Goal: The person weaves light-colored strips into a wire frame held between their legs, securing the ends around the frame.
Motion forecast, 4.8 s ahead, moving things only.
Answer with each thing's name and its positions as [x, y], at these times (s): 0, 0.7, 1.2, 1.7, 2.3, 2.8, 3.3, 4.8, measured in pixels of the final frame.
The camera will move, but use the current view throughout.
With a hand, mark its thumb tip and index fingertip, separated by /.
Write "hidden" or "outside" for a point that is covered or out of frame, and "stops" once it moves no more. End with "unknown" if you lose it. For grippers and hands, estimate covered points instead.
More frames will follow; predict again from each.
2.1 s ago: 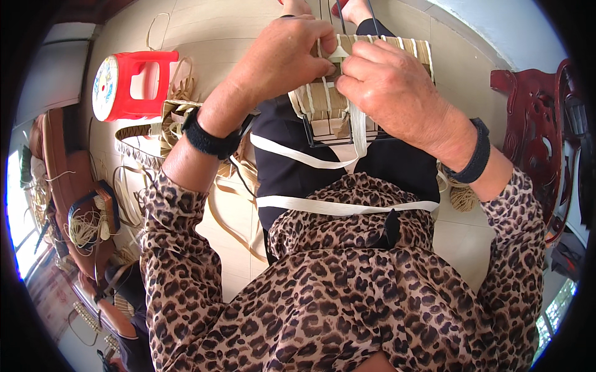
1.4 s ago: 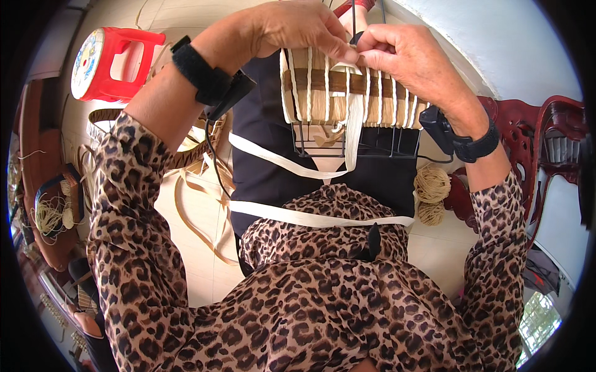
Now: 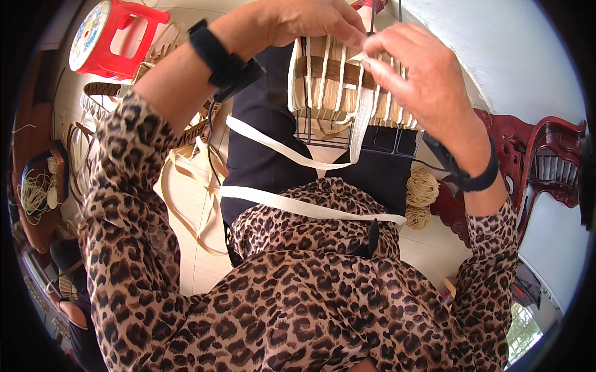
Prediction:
woven wire-frame basket: [354, 86] [356, 83] [364, 78] [359, 72] [351, 72] [351, 72] [355, 72] [351, 85]
long cream weaving strip: [359, 135] [353, 132] [344, 128] [321, 127] [328, 138] [326, 138] [339, 154] [339, 156]
left hand: [358, 73]/[352, 73] [332, 85]/[333, 61] [325, 83]/[336, 58] [311, 88]/[325, 69] [312, 116]/[312, 91] [318, 156]/[311, 152] [317, 57]/[332, 27] [346, 40]/[338, 40]
right hand: [376, 51]/[383, 50] [354, 53]/[351, 44] [401, 66]/[399, 70] [333, 123]/[333, 140] [345, 123]/[345, 135] [353, 122]/[338, 139] [347, 149]/[342, 158] [349, 141]/[342, 159]

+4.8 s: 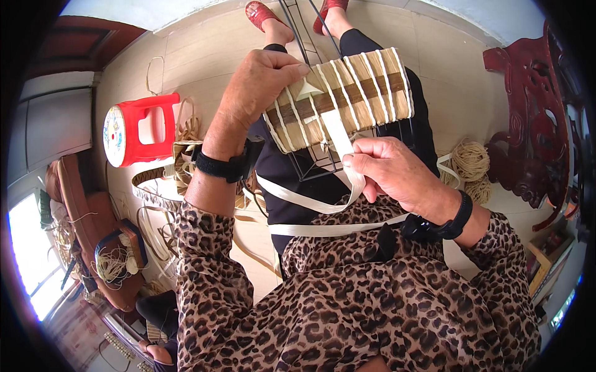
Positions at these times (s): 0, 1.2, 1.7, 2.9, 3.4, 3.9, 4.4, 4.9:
woven wire-frame basket: [339, 99] [333, 95] [331, 93] [332, 99] [324, 94] [322, 95] [325, 94] [334, 93]
long cream weaving strip: [352, 167] [361, 161] [390, 147] [377, 122] [366, 121] [377, 126] [394, 142] [398, 153]
left hand: [311, 62]/[310, 64] [322, 118]/[330, 105] [333, 118]/[334, 105] [339, 114]/[336, 108] [336, 109]/[328, 106] [336, 115]/[333, 111] [335, 126]/[340, 109] [345, 119]/[348, 108]
right hand: [353, 152]/[355, 170] [361, 138]/[357, 146] [372, 93]/[374, 86] [354, 67]/[342, 64] [351, 67]/[331, 61] [352, 74]/[347, 71] [366, 92]/[375, 90] [371, 102]/[384, 107]

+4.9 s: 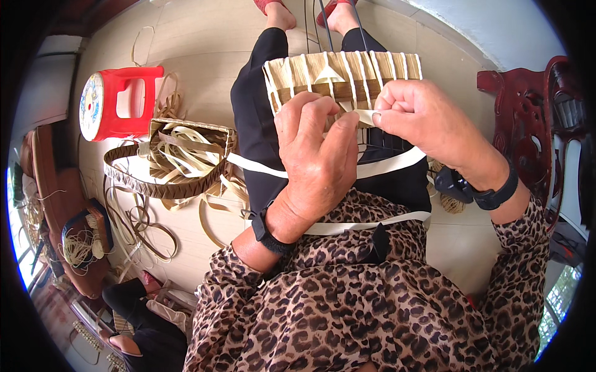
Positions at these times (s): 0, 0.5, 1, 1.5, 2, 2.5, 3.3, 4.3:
woven wire-frame basket: [345, 89] [341, 90] [342, 93] [339, 88] [337, 90] [340, 91] [347, 107] [354, 106]
long cream weaving strip: [400, 161] [393, 127] [388, 128] [389, 126] [379, 114] [378, 122] [370, 127] [389, 140]
left hand: [350, 119]/[359, 108] [351, 116]/[358, 102] [339, 111]/[344, 102] [345, 103]/[341, 100] [347, 100]/[342, 98] [350, 103]/[348, 102] [349, 51]/[346, 49] [377, 63]/[371, 75]
right hand: [382, 107]/[393, 114] [377, 80]/[379, 75] [355, 99]/[352, 99] [364, 85]/[355, 76] [340, 77]/[347, 76] [336, 86]/[336, 88] [327, 99]/[328, 48] [408, 60]/[394, 45]

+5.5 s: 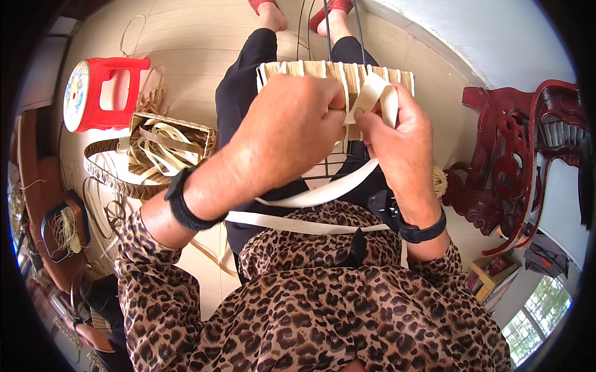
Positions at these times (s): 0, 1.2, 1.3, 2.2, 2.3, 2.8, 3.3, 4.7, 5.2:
woven wire-frame basket: [339, 98] [322, 92] [318, 89] [312, 99] [316, 108] [323, 109] [327, 111] [335, 109] [335, 109]
long cream weaving strip: [354, 179] [349, 155] [344, 155] [336, 138] [327, 144] [338, 145] [345, 148] [344, 135] [345, 135]
left hand: [341, 103]/[336, 98] [330, 108]/[326, 112] [329, 107]/[326, 110] [323, 101]/[321, 93] [319, 79]/[315, 65] [332, 83]/[335, 63] [351, 76]/[344, 66] [360, 83]/[349, 77] [363, 82]/[361, 71]
right hand: [368, 106]/[373, 87] [372, 82]/[367, 74] [370, 79]/[365, 66] [337, 69]/[337, 59] [336, 69]/[337, 55] [343, 71]/[347, 46] [360, 73]/[363, 55] [382, 60]/[374, 42] [383, 88]/[377, 86]

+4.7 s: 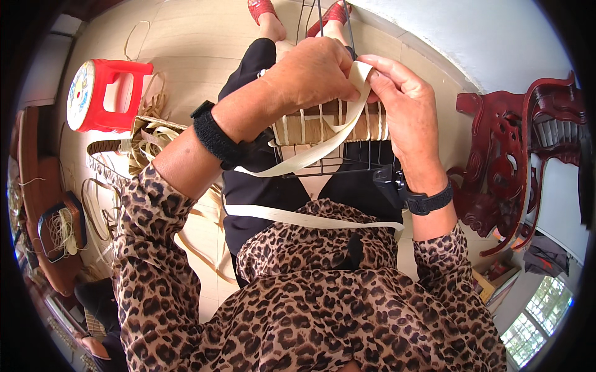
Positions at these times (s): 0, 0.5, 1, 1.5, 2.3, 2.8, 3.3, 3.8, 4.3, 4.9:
woven wire-frame basket: [331, 113] [331, 114] [331, 113] [333, 115] [334, 109] [336, 110] [343, 109] [335, 110] [327, 106] [320, 111]
long cream weaving strip: [340, 138] [341, 139] [349, 139] [348, 141] [353, 149] [357, 163] [351, 183] [341, 176] [329, 175] [323, 162]
left hand: [354, 88]/[344, 84] [357, 88]/[355, 77] [360, 88]/[354, 78] [361, 89]/[357, 67] [371, 74]/[355, 59] [371, 85]/[361, 74] [348, 80]/[344, 70] [338, 79]/[338, 79] [331, 101]/[328, 89] [327, 94]/[314, 101]
right hand: [374, 66]/[367, 49] [376, 93]/[371, 92] [384, 82]/[378, 81] [378, 79]/[367, 74] [375, 78]/[371, 79] [382, 92]/[374, 97] [369, 124]/[369, 137] [361, 129]/[365, 137] [355, 122]/[358, 130] [345, 127]/[349, 138]

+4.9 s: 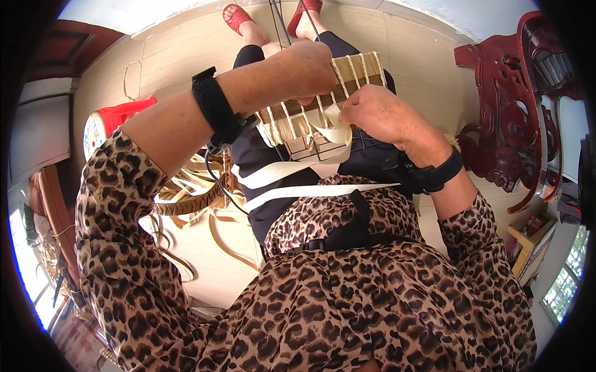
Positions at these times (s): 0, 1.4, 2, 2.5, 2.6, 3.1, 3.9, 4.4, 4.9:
long cream weaving strip: [337, 149] [338, 145] [341, 141] [331, 144] [329, 143] [328, 138] [325, 148] [335, 150] [327, 143]
left hand: [323, 80]/[312, 90] [311, 52]/[311, 49] [330, 86]/[323, 81] [328, 93]/[326, 88] [325, 94]/[323, 85] [314, 64]/[309, 63] [320, 76]/[312, 85] [327, 76]/[319, 86] [324, 68]/[315, 82]
right hand: [350, 109]/[358, 119] [347, 90]/[356, 101] [355, 95]/[364, 108] [342, 99]/[349, 104] [340, 98]/[348, 103] [344, 96]/[348, 103] [337, 102]/[344, 111] [341, 101]/[349, 110] [337, 85]/[348, 94]

